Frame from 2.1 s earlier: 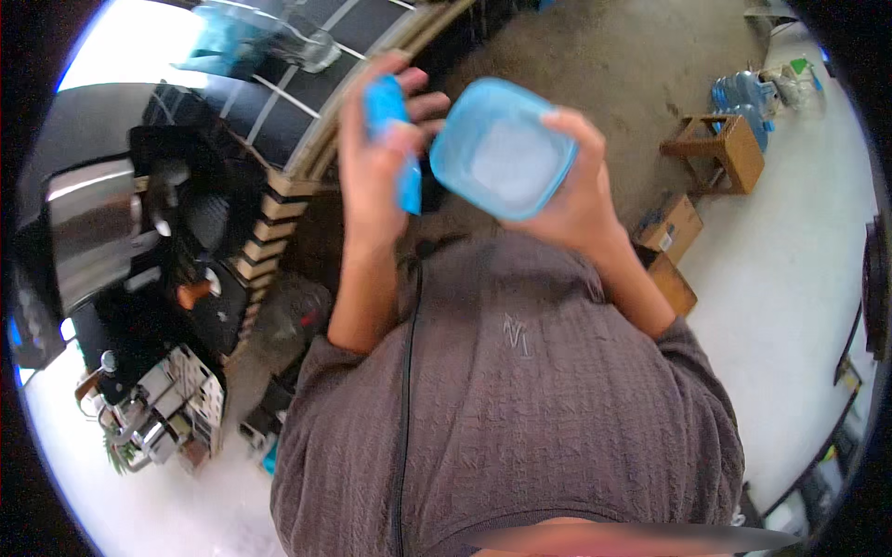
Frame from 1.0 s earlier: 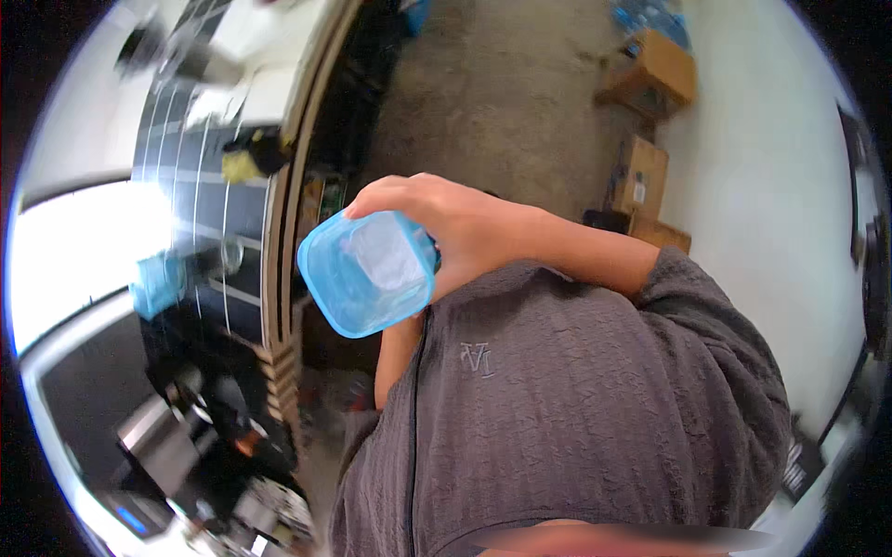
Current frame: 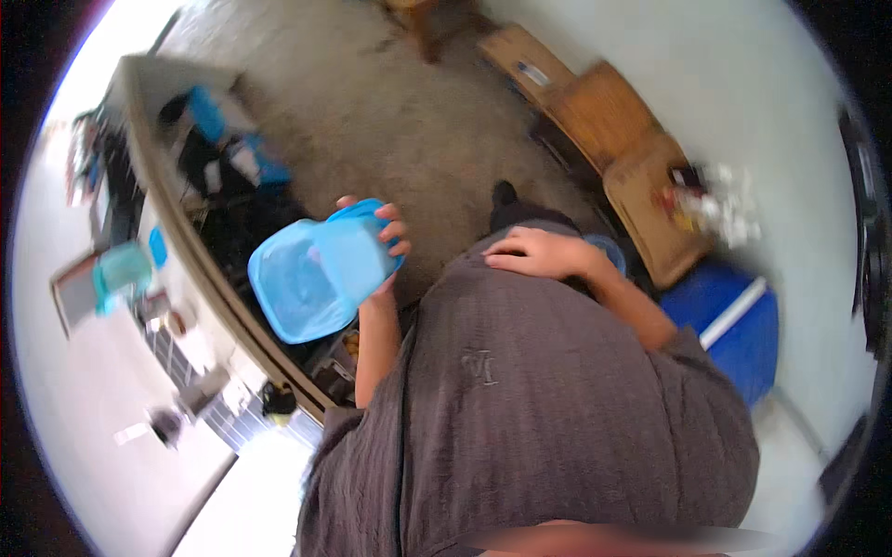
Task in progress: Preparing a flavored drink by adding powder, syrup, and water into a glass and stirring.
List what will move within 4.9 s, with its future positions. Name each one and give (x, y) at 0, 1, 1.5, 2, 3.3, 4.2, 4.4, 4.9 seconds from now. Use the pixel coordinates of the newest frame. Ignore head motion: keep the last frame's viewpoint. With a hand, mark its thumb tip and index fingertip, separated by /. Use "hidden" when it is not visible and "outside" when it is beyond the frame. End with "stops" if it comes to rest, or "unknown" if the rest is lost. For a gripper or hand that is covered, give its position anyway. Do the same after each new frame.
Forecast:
translucent blue powder container: (321, 276) (257, 304) (252, 350) (311, 373) (308, 386) stops
blue container lid: (376, 217) (261, 297) (222, 329) (280, 352) (279, 350) (274, 350) (273, 351) hidden
long metal spoon: hidden (131, 431) (137, 430) (142, 430) (129, 399) (137, 401) (134, 399) (133, 417)
left hand: (334, 232)/(337, 206) (240, 317)/(228, 273) (234, 354)/(213, 333) (314, 397)/(286, 387) stops
right hand: (493, 264)/(490, 257) (448, 164)/(455, 152) (115, 375)/(117, 369) (129, 449)/(134, 438) (129, 386)/(127, 393) (138, 378)/(136, 386) (139, 390)/(137, 397) (127, 415)/(128, 414)

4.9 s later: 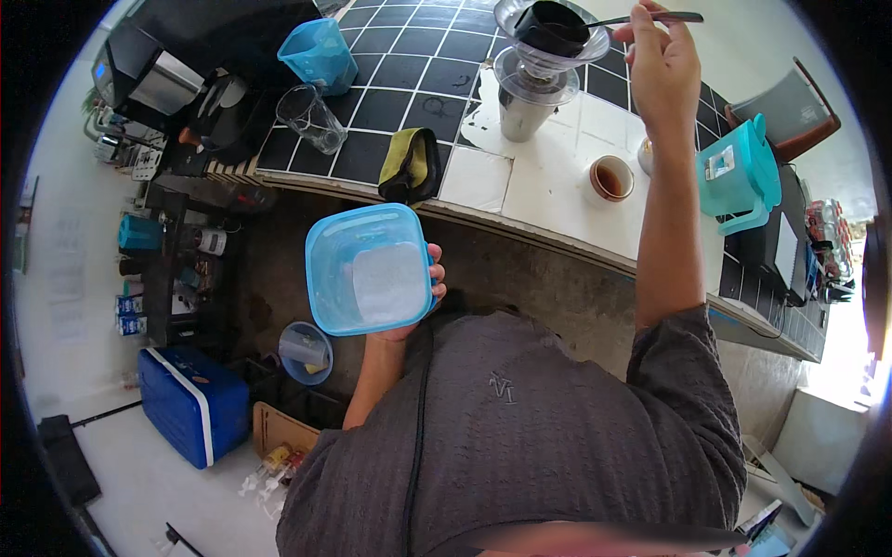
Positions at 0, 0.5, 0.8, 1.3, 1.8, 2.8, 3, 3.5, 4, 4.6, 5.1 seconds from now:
translucent blue powder container: (371, 272) (374, 264) (368, 267) (368, 261) (471, 264) (710, 430) (730, 432) (759, 432) (779, 458) (796, 454) (799, 455)
blue container lid: hidden hidden hidden hidden (530, 281) (691, 459) hidden hidden hidden (788, 465) (790, 464)
long metal spoon: (624, 19) (629, 36) (627, 39) (643, 42) (659, 45) hidden hidden hidden hidden hidden hidden
left hand: (347, 262)/(398, 226) (348, 257)/(409, 234) (342, 259)/(401, 233) (351, 239)/(406, 218) (488, 228)/(536, 242) (717, 421)/(703, 450) (738, 425)/(726, 448) (765, 425)/(756, 442) (779, 445)/(771, 460) (796, 455)/(790, 468) (798, 456)/(792, 468)
right hand: (643, 13)/(644, 6) (626, 27)/(633, 67) (615, 32)/(629, 40) (631, 104)/(656, 83) (683, 325)/(703, 310) (686, 524)/(694, 525) (707, 514)/(711, 515) (755, 477)/(757, 483) (778, 464)/(785, 472) (795, 459)/(793, 478) (779, 487)/(773, 503)

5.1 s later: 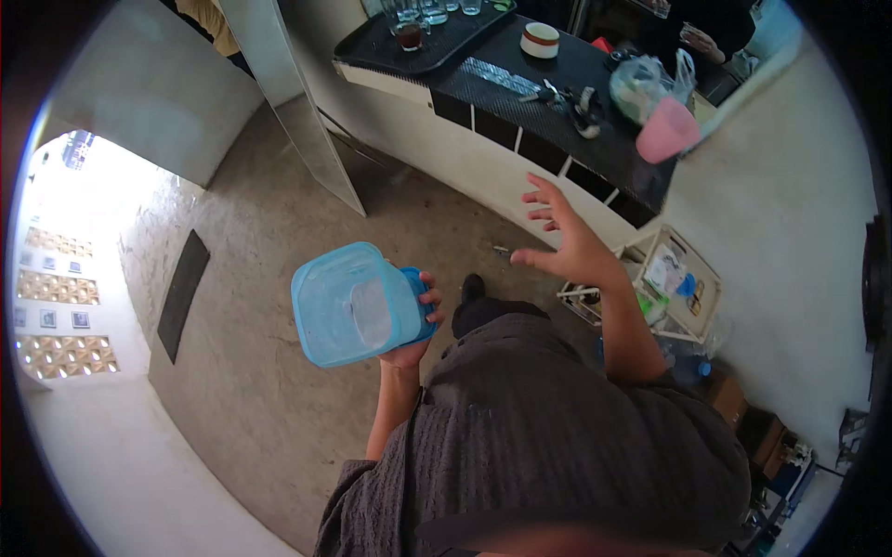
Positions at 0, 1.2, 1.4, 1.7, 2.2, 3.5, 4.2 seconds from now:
translucent blue powder container: (354, 305) (265, 381) (328, 460) (437, 482) outside (605, 532) (598, 524)
blue container lid: (415, 301) (328, 405) (396, 463) (501, 488) (584, 545) (629, 528) (625, 521)
left hand: (353, 298)/(388, 259) (263, 401)/(277, 351) (336, 483)/(331, 430) (438, 518)/(427, 483) outside/(532, 548) (587, 556)/(604, 524) (582, 552)/(594, 514)
right hand: (516, 263)/(529, 179) (381, 186)/(364, 165) (350, 294)/(333, 279) (516, 527)/(420, 502) outside (665, 541)/(648, 539) (671, 543)/(656, 542)

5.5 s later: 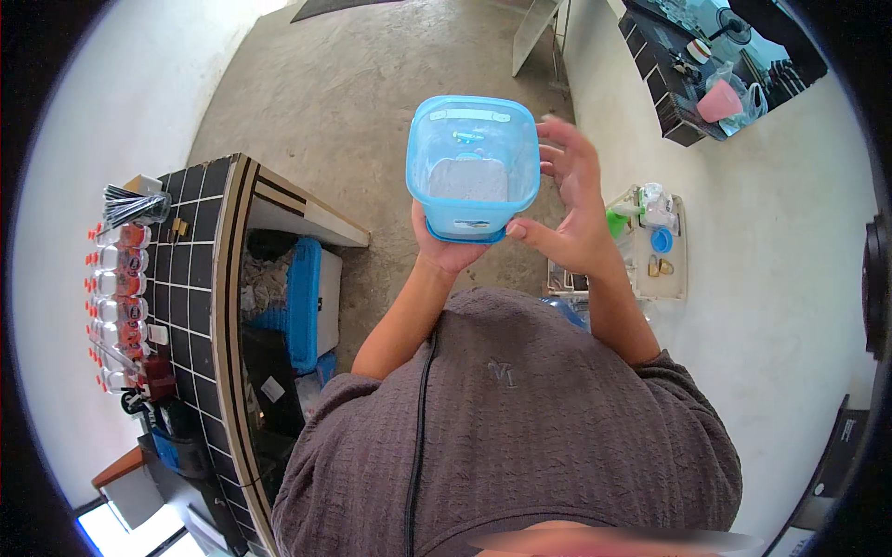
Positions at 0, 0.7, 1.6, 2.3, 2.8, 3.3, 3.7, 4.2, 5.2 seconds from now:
translucent blue powder container: (471, 167) (532, 162) (401, 253) outside outside outside outside outside outside
blue container lid: (464, 238) (506, 230) (415, 316) (413, 549) outside outside outside outside outside
left hand: (419, 172)/(481, 152) (467, 162)/(521, 146) (348, 290)/(379, 227) outside/(369, 555) outside outside outside outside outside
right hand: (504, 234)/(552, 119) (557, 225)/(613, 127) (454, 328)/(429, 171) outside outside outside outside outside outside

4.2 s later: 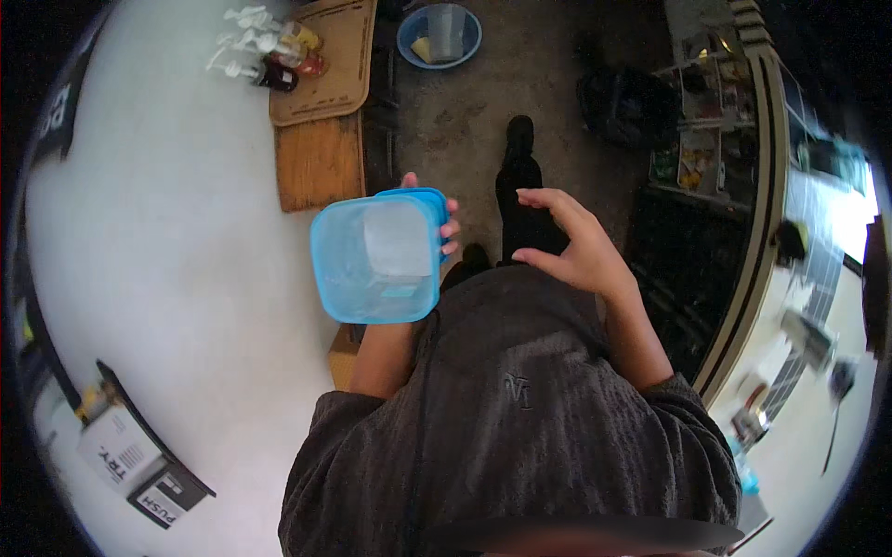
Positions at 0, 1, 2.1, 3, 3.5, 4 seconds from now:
translucent blue powder container: (379, 258) (388, 8) (396, 5) (384, 13) outside outside
blue container lid: (429, 203) (410, 10) (411, 22) (407, 24) outside outside
long metal spoon: hidden hidden hidden (463, 42) outside (558, 92)
clear plastic pitcher: (446, 32) (451, 18) (427, 72) (443, 14) stops
left hand: (371, 203)/(412, 172) (397, 8)/outside (407, 25)/(419, 18) (402, 29)/(413, 21) outside outside
right hand: (522, 257)/(525, 191) (464, 33)/(468, 19) (460, 79)/(463, 82) (473, 37)/(477, 40) outside (609, 96)/(597, 100)

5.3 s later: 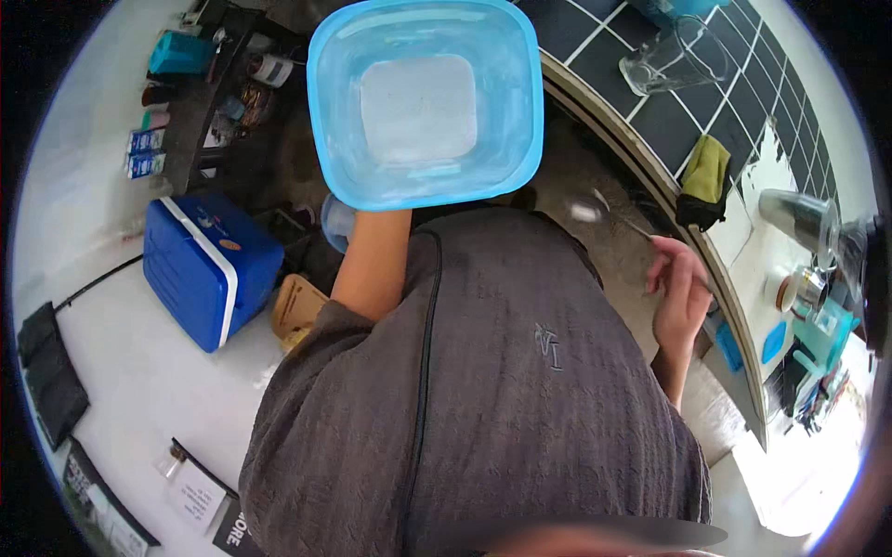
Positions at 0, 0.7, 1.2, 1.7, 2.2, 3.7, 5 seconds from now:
translucent blue powder container: (424, 106) (426, 82) (445, 87) (449, 64) (454, 86) (483, 105) (509, 106)
blue container lid: hidden hidden hidden hidden hidden (400, 78) (425, 70)
long metal spoon: (636, 228) (618, 227) (625, 269) (611, 249) (613, 227) (541, 103) (613, 120)
left hand: (368, 85)/(420, 57) (364, 56)/(417, 39) (386, 45)/(453, 32) (400, 21)/(485, 17) (377, 68)/(422, 46) (392, 69)/(450, 58) (397, 71)/(468, 51)
right hand: (674, 251)/(645, 245) (686, 246)/(650, 243) (671, 269)/(651, 277) (667, 279)/(635, 276) (655, 232)/(623, 238) (550, 152)/(547, 111) (655, 113)/(627, 115)

